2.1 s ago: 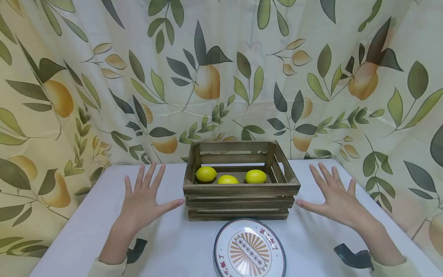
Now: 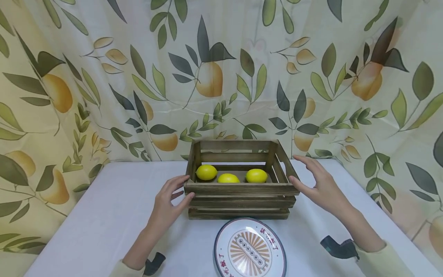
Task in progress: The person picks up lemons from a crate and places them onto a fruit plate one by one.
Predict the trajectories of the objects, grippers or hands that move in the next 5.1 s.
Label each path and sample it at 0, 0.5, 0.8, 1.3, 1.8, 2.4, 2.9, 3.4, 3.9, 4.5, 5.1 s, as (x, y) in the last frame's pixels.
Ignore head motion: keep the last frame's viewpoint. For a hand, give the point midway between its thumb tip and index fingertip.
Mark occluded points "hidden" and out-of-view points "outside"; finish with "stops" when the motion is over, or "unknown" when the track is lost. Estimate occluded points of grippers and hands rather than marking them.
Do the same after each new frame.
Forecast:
right hand: (298, 168) (286, 160) (276, 159) (265, 152) (256, 149) (238, 153) (229, 167) (230, 176) (232, 180) (234, 181) (232, 176)

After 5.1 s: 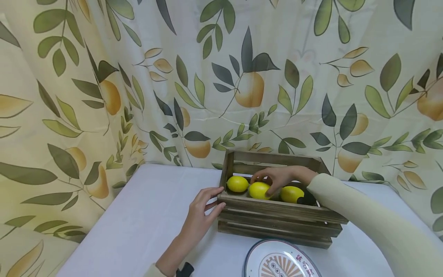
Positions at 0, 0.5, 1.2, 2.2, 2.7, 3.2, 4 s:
yellow lemon: (260, 191) (260, 180) (263, 188) (273, 258) (278, 266) stops
right hand: (266, 191) (266, 179) (270, 185) (279, 253) (285, 263) (284, 254) (289, 223)

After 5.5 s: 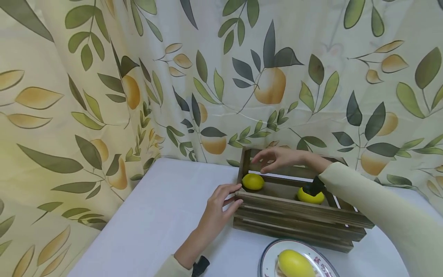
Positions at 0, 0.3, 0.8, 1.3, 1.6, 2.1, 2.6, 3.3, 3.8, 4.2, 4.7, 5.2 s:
yellow lemon: (253, 182) (253, 182) (253, 185) (253, 186) (254, 186) (261, 184) (270, 176) (288, 173) (306, 180) (315, 208) (322, 242) (325, 260)
right hand: (265, 167) (259, 174) (256, 185) (257, 187) (258, 188) (265, 184) (273, 176) (292, 172) (310, 179) (320, 206) (328, 241) (330, 258)

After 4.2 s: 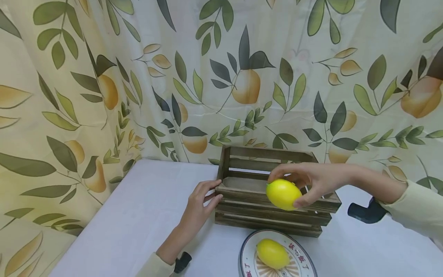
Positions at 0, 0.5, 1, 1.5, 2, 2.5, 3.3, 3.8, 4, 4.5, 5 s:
yellow lemon: (284, 195) (292, 224) (296, 242) (289, 247) (291, 251) (291, 248) stops
right hand: (290, 193) (297, 224) (301, 240) (294, 245) (296, 243) (302, 238) (306, 188) (297, 169) (296, 171) (291, 179) (287, 186)

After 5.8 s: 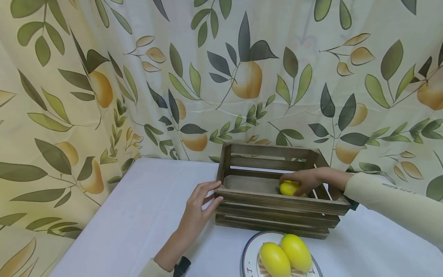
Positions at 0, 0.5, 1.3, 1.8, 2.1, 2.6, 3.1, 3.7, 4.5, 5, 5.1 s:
yellow lemon: (291, 189) (292, 190) (287, 189) (294, 186) (299, 182) (304, 183) (302, 195) (296, 230) (281, 239) (281, 239) (281, 244)
right hand: (294, 191) (296, 195) (290, 192) (298, 186) (303, 182) (307, 182) (307, 195) (301, 230) (284, 239) (283, 241) (284, 246)

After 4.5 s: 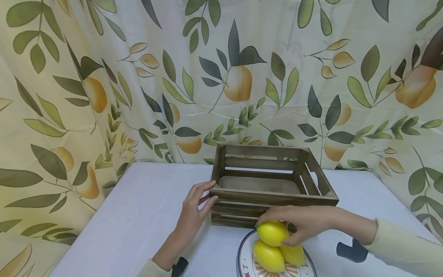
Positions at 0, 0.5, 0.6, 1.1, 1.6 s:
yellow lemon: (273, 232) (273, 233) (273, 238) stops
right hand: (276, 234) (276, 235) (276, 241) (277, 246) (282, 239)

